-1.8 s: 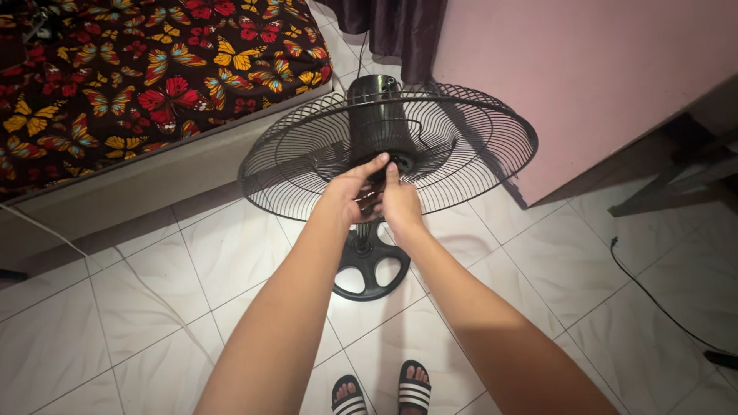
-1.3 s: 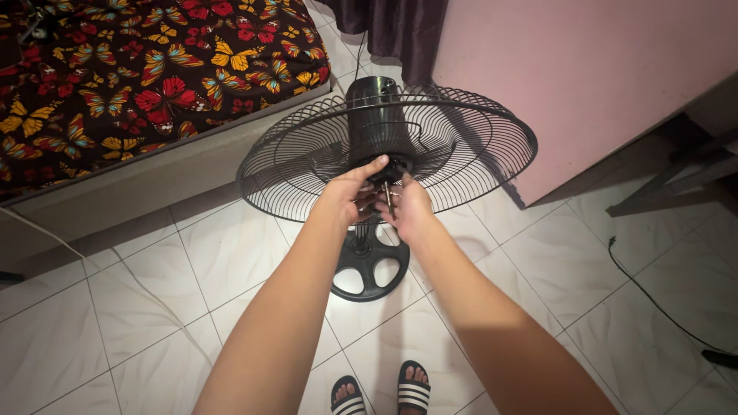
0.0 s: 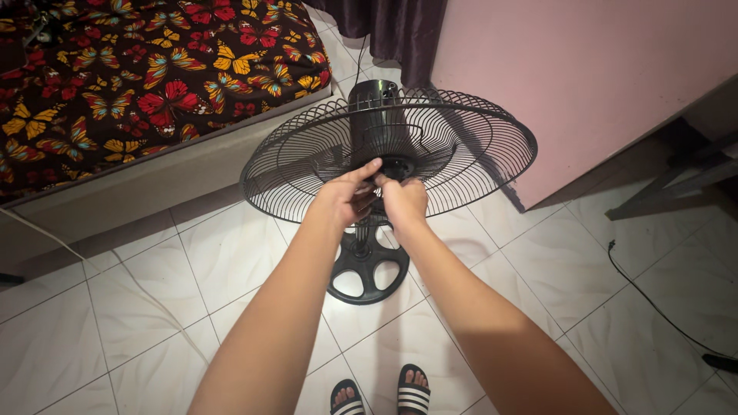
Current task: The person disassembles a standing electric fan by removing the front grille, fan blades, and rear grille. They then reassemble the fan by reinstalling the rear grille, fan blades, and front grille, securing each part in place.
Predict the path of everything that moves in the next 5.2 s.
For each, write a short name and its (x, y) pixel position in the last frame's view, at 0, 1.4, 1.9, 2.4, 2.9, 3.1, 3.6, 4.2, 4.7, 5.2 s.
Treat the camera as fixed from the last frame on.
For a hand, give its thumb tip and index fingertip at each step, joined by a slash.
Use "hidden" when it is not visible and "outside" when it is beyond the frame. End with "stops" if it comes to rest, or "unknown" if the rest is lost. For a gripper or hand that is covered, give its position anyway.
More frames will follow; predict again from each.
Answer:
left hand: (377, 162)/(375, 181) (373, 161)/(376, 171) (376, 161)/(377, 166) (373, 162)/(374, 171) (373, 161)/(373, 172) (371, 159)/(367, 178) (371, 162)/(371, 183) (373, 165)/(372, 173) stops
right hand: (380, 177)/(386, 186) (374, 172)/(394, 182) (389, 161)/(382, 189) (404, 165)/(394, 179) (406, 172)/(400, 181) (393, 166)/(392, 179) (397, 170)/(382, 186) (397, 172)/(385, 180) (382, 170)/(389, 175) (374, 178)/(387, 180)

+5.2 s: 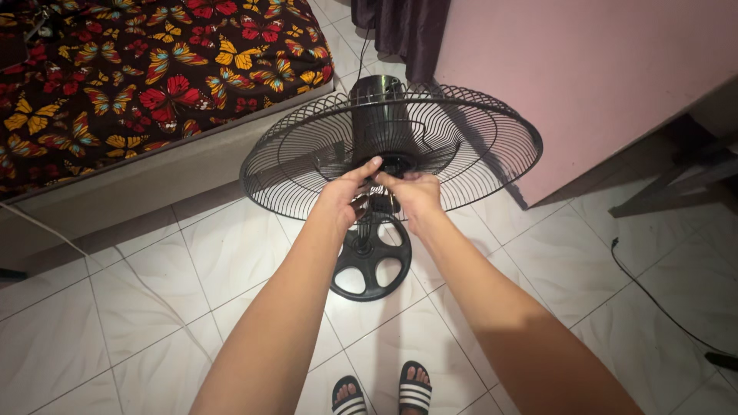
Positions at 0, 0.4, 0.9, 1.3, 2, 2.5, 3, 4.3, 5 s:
right hand: (380, 177)/(393, 179) (391, 165)/(389, 169) (386, 175)/(379, 183) (381, 170)/(379, 181) (397, 173)/(391, 180) (401, 173)/(391, 181) (393, 174)/(394, 175) (399, 168)/(387, 179) (386, 179)/(386, 177)

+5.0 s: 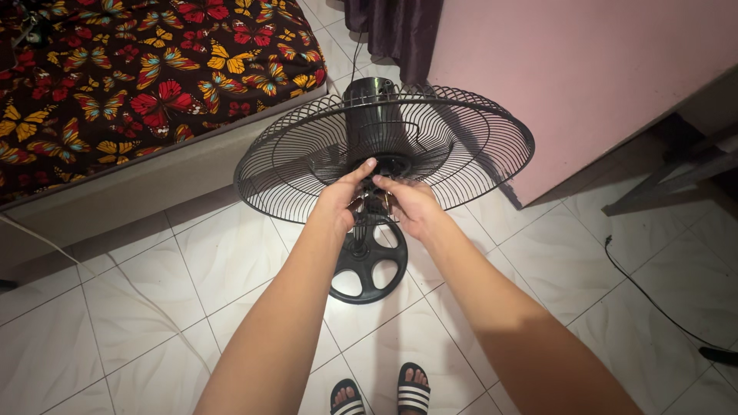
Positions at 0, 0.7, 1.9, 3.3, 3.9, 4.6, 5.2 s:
right hand: (380, 181)/(380, 179) (395, 166)/(383, 177) (398, 170)/(390, 179) (375, 172)/(387, 182) (379, 168)/(388, 180) (387, 171)/(384, 181) (395, 170)/(387, 175)

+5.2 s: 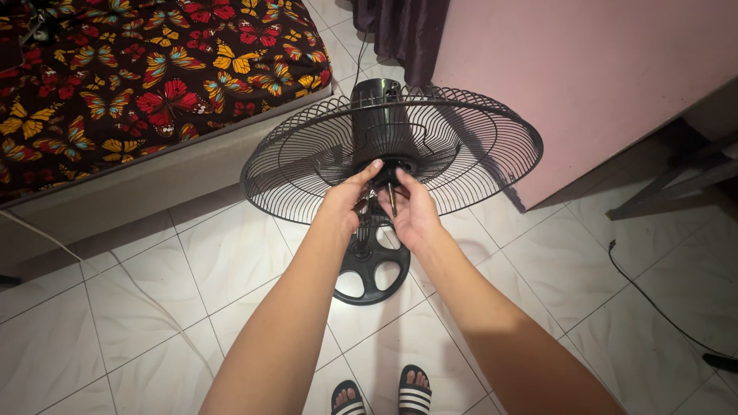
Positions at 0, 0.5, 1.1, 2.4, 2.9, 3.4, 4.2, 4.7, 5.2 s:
right hand: (401, 172)/(393, 177) (403, 170)/(394, 178) (388, 172)/(386, 189) (404, 171)/(398, 186) (396, 171)/(393, 178) (409, 190)/(404, 178) (430, 200)/(419, 188) (417, 207)/(402, 175) (417, 214)/(403, 177)

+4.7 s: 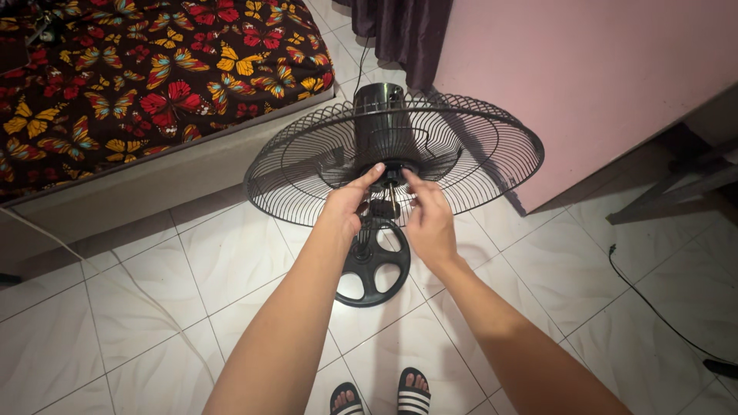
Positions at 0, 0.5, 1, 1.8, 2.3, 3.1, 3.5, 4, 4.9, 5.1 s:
black plastic lock nut: (394, 173) (394, 174) (393, 176) (393, 175) (394, 176) (402, 173) (402, 172) (407, 186) stops
black wire rear fan grille: (394, 159) (393, 161) (392, 162) (392, 163) (396, 163) (403, 157) (403, 160) (408, 182) (402, 182) (402, 183)
left hand: (381, 168)/(379, 174) (381, 170)/(382, 174) (380, 170)/(382, 177) (378, 173)/(377, 178) (376, 196)/(363, 188) (365, 125)/(381, 94) (368, 139)/(383, 104) (370, 151)/(384, 118) (365, 159)/(378, 122) (363, 160)/(378, 125)
right hand: (420, 210)/(406, 178) (420, 217)/(406, 180) (419, 220)/(402, 181) (410, 195)/(411, 192) (408, 178)/(388, 190) (397, 176)/(394, 191) (392, 177)/(402, 186) (400, 182)/(396, 188) stops

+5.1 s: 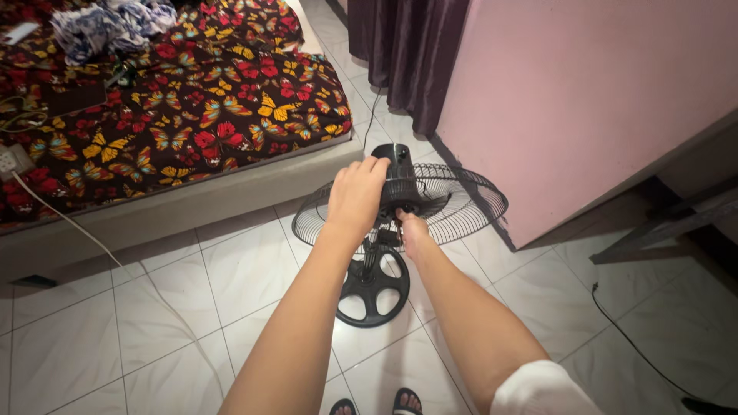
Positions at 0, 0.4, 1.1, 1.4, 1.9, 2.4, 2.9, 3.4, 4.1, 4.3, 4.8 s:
left hand: (373, 185)/(385, 161) (373, 181)/(383, 158) (369, 179)/(384, 157) (372, 176)/(385, 156) (373, 176)/(384, 155) (372, 176)/(384, 154) (369, 172)/(382, 152) (368, 172)/(380, 152) (371, 170)/(380, 153) (367, 174)/(380, 154) (371, 169)/(381, 153)

